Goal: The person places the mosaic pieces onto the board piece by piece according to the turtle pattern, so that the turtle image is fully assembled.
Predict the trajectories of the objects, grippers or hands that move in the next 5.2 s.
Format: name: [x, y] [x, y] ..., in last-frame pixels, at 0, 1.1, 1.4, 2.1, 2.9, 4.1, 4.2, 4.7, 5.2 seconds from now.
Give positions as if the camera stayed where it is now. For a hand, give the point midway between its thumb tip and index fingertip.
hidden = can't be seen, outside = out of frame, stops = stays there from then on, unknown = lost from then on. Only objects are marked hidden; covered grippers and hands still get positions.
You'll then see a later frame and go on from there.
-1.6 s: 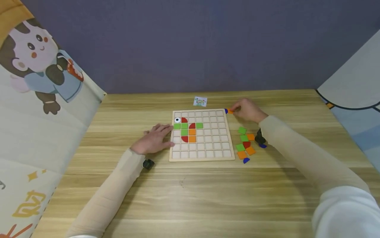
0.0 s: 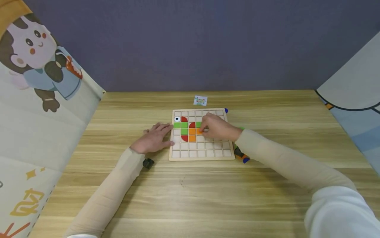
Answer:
green square tile: hidden [241, 135] [241, 130] [212, 137] [198, 141] [197, 144] stops
orange square tile: [250, 140] [250, 140] [250, 140] [250, 140] [250, 140] [248, 148] [248, 148] [217, 134] [205, 132]
right hand: [203, 135] [244, 137] [244, 134] [215, 141] [201, 145] [250, 151] [250, 149] [220, 138] [207, 134]

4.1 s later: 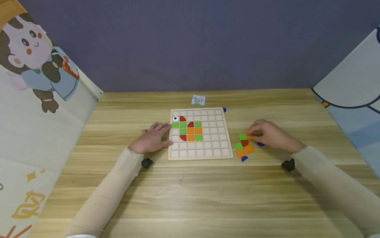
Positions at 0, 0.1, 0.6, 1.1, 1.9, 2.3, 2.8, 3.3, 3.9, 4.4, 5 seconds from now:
orange square tile: [249, 136] [249, 136] [219, 124] [206, 124] stops
green square tile: [242, 136] [242, 136] [242, 136] [242, 136] [242, 136] [239, 128] [217, 127] [206, 128] stops
right hand: [251, 138] [251, 137] [221, 128] [208, 126] [236, 131] [241, 131] [220, 129] [209, 131] [212, 131] [246, 142] [255, 153]

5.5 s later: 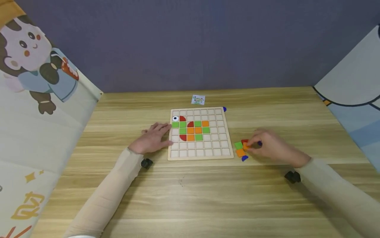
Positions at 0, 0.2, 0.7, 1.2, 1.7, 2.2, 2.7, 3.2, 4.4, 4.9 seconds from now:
orange square tile: [246, 146] [229, 138] [206, 137] stops
red quarter-circle tile: [245, 141] hidden hidden hidden [245, 142] [231, 131] [231, 129] [235, 128] [233, 130] [217, 123]
right hand: [249, 151] [231, 143] [208, 140] [218, 137] [248, 146] [242, 139] [231, 132] [235, 132] [234, 133] [218, 126]

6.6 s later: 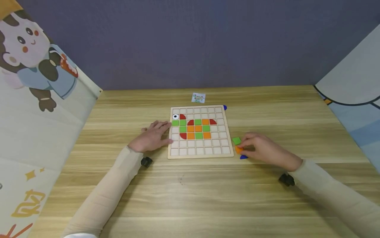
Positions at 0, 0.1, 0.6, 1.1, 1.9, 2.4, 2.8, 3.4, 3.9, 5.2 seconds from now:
orange square tile: [239, 149] [239, 149] [228, 137] [214, 127] stops
green square tile: [236, 141] [236, 141] [236, 141] [236, 141] [236, 140] [231, 134] [216, 135] stops
blue semicircle tile: [225, 107] [225, 107] [225, 107] [225, 107] [225, 107] [225, 107] [225, 107] [225, 107] [225, 107] [224, 122]
right hand: [242, 153] [242, 152] [230, 141] [216, 131] [240, 145] [235, 139] [220, 139] [218, 139] [232, 108] [227, 124]

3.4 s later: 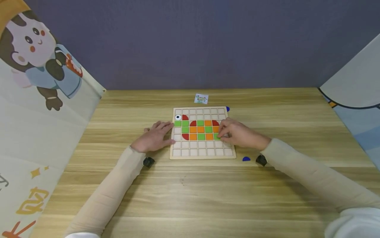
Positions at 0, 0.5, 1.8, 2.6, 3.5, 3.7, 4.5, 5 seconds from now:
blue semicircle tile: [228, 109] [228, 109] [226, 124] stops
blue semicircle tile: hidden hidden hidden hidden hidden hidden [266, 147] [222, 141]
right hand: [221, 140] [234, 110] [230, 125] [225, 129] [225, 128] [229, 126] [267, 150] [224, 143]

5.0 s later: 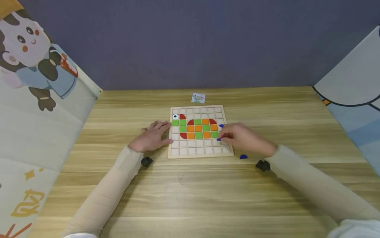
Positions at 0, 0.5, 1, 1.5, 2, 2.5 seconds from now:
blue semicircle tile: [219, 139] [184, 143] [192, 144] stops
blue semicircle tile: [243, 157] hidden hidden hidden [246, 151] [242, 145]
right hand: [222, 142] [183, 143] [191, 145] [198, 140] [247, 152] [243, 148]

